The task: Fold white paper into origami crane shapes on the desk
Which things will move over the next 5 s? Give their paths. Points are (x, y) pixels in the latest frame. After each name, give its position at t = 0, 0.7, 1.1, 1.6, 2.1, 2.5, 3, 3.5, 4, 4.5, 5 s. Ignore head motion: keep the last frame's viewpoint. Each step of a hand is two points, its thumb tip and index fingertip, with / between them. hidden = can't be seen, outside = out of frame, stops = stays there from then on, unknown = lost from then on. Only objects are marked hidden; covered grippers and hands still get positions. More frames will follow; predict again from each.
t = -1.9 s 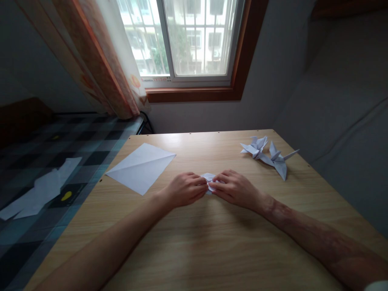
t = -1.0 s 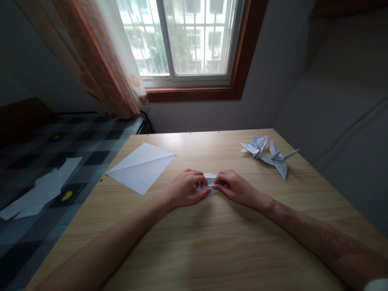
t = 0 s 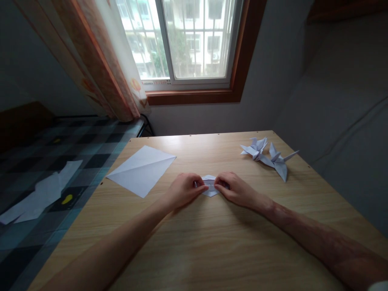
left hand: (209, 187)/(203, 190) (208, 188)/(201, 190) (207, 188)/(201, 189) (207, 186)/(207, 189) (206, 191)/(209, 190) (203, 190)/(208, 189) (210, 189)/(208, 186) (211, 190)/(213, 190) (212, 196)/(217, 192) stops
right hand: (216, 186)/(217, 189) (217, 187)/(220, 188) (218, 187)/(223, 189) (222, 188)/(227, 188) (219, 187)/(211, 183) (220, 187)/(212, 188) (218, 186)/(214, 188) (217, 190)/(217, 191) (214, 189)/(215, 190) (213, 188)/(216, 189) (214, 187)/(216, 185)

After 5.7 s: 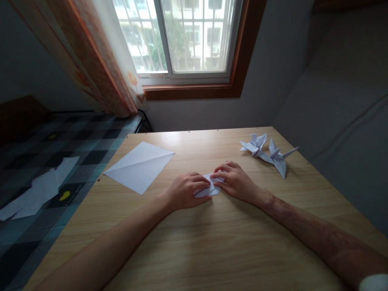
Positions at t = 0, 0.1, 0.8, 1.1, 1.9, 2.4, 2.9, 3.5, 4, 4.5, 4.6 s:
left hand: (212, 198)/(210, 190) (210, 194)/(210, 189) (204, 189)/(213, 185) (204, 188)/(213, 186) (204, 188)/(213, 186) (201, 190)/(212, 189) (204, 190)/(210, 188) (203, 188)/(209, 184) (202, 188)/(208, 186) (200, 181)/(206, 174) (200, 180)/(204, 171)
right hand: (215, 184)/(211, 179) (215, 183)/(211, 179) (217, 184)/(216, 178) (217, 184)/(220, 179) (220, 183)/(225, 178) (223, 182)/(217, 180) (219, 191)/(208, 171) (216, 197)/(212, 170) (220, 185)/(221, 163) (219, 179)/(213, 171) (219, 180)/(213, 173)

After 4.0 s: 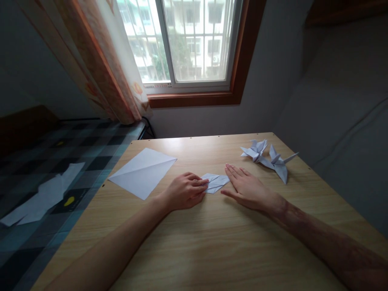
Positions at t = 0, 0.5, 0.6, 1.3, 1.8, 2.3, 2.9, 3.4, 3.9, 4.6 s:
left hand: (204, 193)/(210, 191) (202, 186)/(207, 179) (202, 186)/(206, 177) (208, 187)/(206, 180) (210, 188)/(210, 184) (212, 191)/(213, 186) (213, 188)/(213, 189) (212, 186)/(213, 188) (209, 185)/(211, 185) (214, 189)/(212, 186)
right hand: (221, 191)/(223, 168) (221, 185)/(214, 177) (221, 185)/(215, 178) (217, 190)/(216, 187) (217, 189)/(215, 187) (216, 189)/(214, 188) (216, 186)/(217, 188) (216, 186)/(219, 188) (216, 186)/(214, 181) (216, 182)/(213, 182)

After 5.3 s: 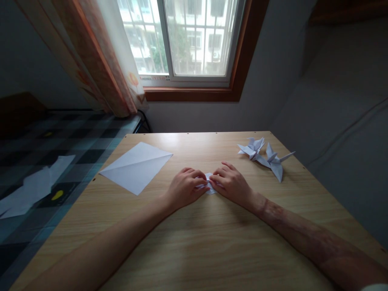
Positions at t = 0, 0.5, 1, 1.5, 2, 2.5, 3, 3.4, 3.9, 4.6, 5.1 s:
left hand: (210, 188)/(207, 187) (208, 188)/(210, 189) (208, 187)/(209, 189) (205, 181)/(202, 179) (207, 185)/(203, 177) (209, 189)/(202, 179) (209, 190)/(202, 181) (206, 188)/(204, 182) (207, 187)/(201, 179) (202, 186)/(206, 186) (206, 189)/(205, 192)
right hand: (211, 180)/(211, 182) (212, 181)/(210, 183) (214, 180)/(212, 182) (211, 187)/(211, 182) (212, 184)/(210, 179) (212, 186)/(211, 184) (211, 189)/(212, 184) (211, 186)/(211, 179) (213, 183)/(215, 184) (217, 186)/(214, 185) (213, 188)/(215, 191)

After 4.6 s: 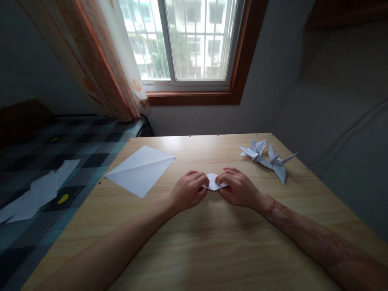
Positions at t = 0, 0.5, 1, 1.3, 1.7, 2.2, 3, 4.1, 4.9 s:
left hand: (206, 188)/(209, 188) (210, 191)/(208, 194) (210, 187)/(208, 190) (211, 187)/(208, 190) (210, 186)/(205, 189) (208, 187)/(208, 190) (210, 186)/(206, 189) (208, 186)/(201, 189) (205, 188)/(200, 187)

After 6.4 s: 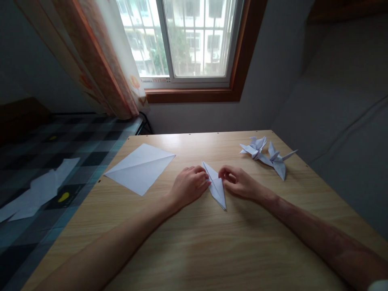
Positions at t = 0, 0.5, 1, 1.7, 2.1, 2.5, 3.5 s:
partly folded white paper crane: (214, 184) (210, 183) (212, 178) stops
right hand: (224, 182)/(219, 181) (219, 188)/(212, 186) (218, 186)/(214, 183) (216, 183)/(215, 187) (217, 182)/(215, 186) (215, 179)/(216, 183) (214, 179)/(216, 181)

